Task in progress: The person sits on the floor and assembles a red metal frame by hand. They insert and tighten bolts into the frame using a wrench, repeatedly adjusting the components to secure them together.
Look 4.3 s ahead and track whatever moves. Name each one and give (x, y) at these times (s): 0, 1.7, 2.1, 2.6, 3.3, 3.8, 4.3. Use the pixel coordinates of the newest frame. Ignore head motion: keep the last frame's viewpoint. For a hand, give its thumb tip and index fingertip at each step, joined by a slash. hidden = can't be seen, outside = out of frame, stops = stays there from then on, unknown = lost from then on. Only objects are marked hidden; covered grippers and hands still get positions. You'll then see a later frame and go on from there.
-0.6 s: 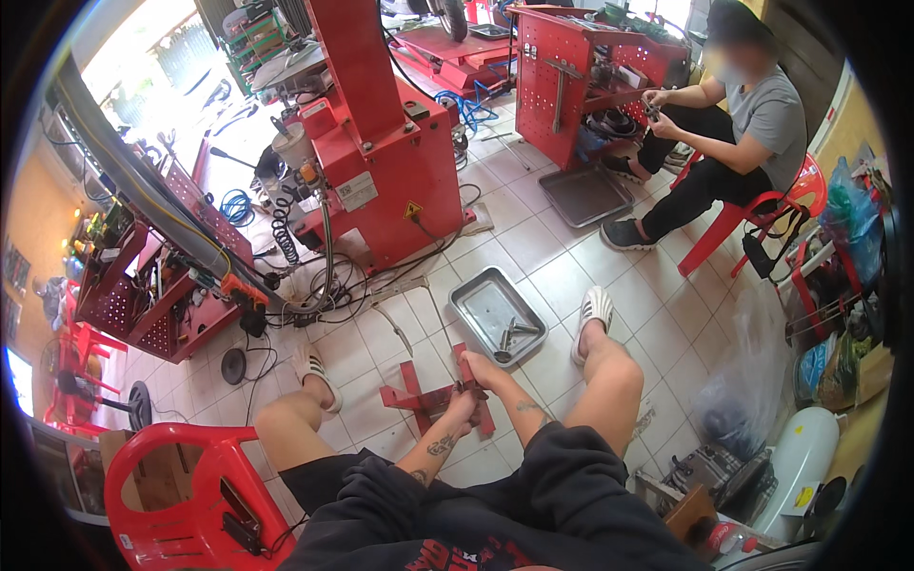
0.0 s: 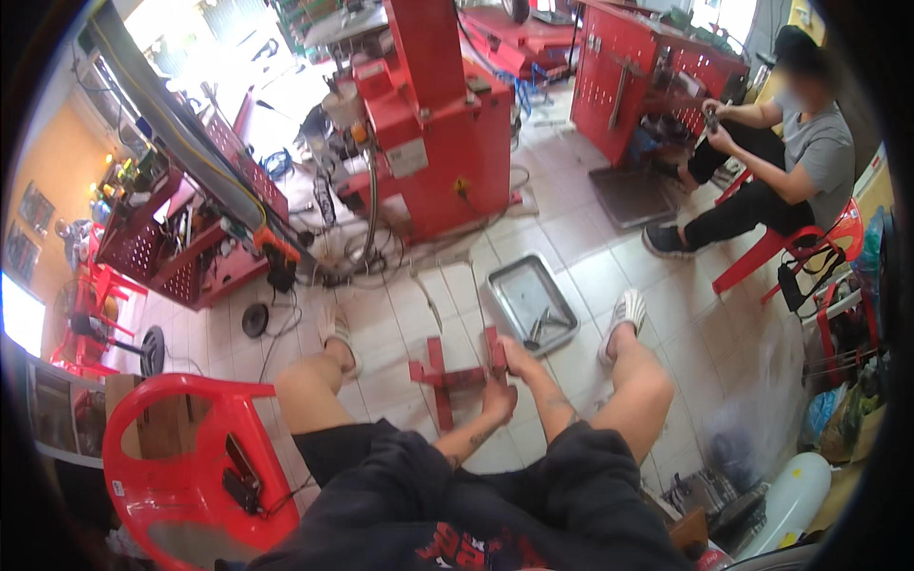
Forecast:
left hand: (510, 386)/(500, 366) (479, 393)/(483, 378) (476, 388)/(487, 377) (478, 388)/(483, 377) (497, 398)/(491, 374) (496, 390)/(486, 373) (490, 396)/(488, 377)

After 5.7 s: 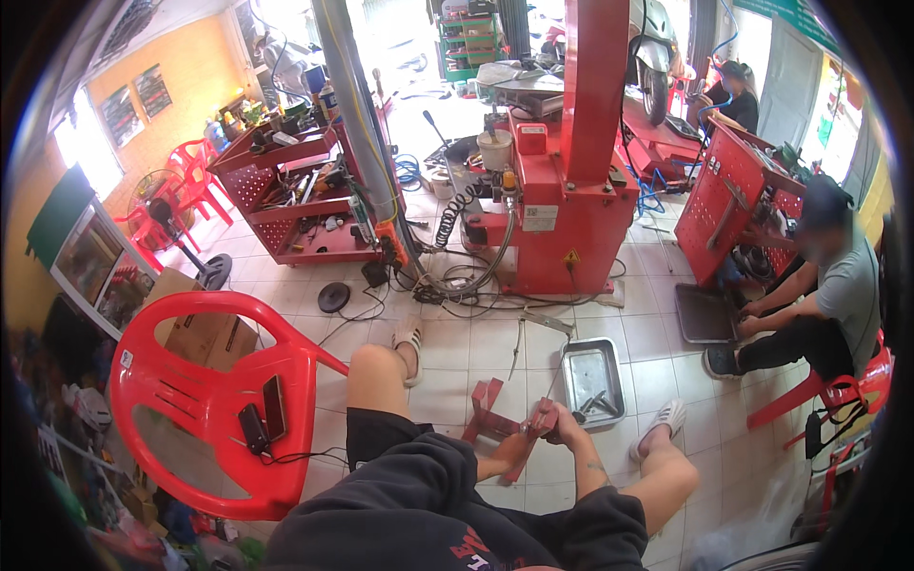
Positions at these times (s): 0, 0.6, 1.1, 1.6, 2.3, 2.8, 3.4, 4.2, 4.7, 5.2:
left hand: (531, 440)/(527, 434) (546, 430)/(538, 443) (547, 435)/(542, 446) (534, 444)/(536, 438) (540, 432)/(533, 433) (536, 451)/(529, 425) (533, 450)/(535, 426) (528, 456)/(525, 426) (534, 459)/(534, 444) (535, 460)/(531, 437)

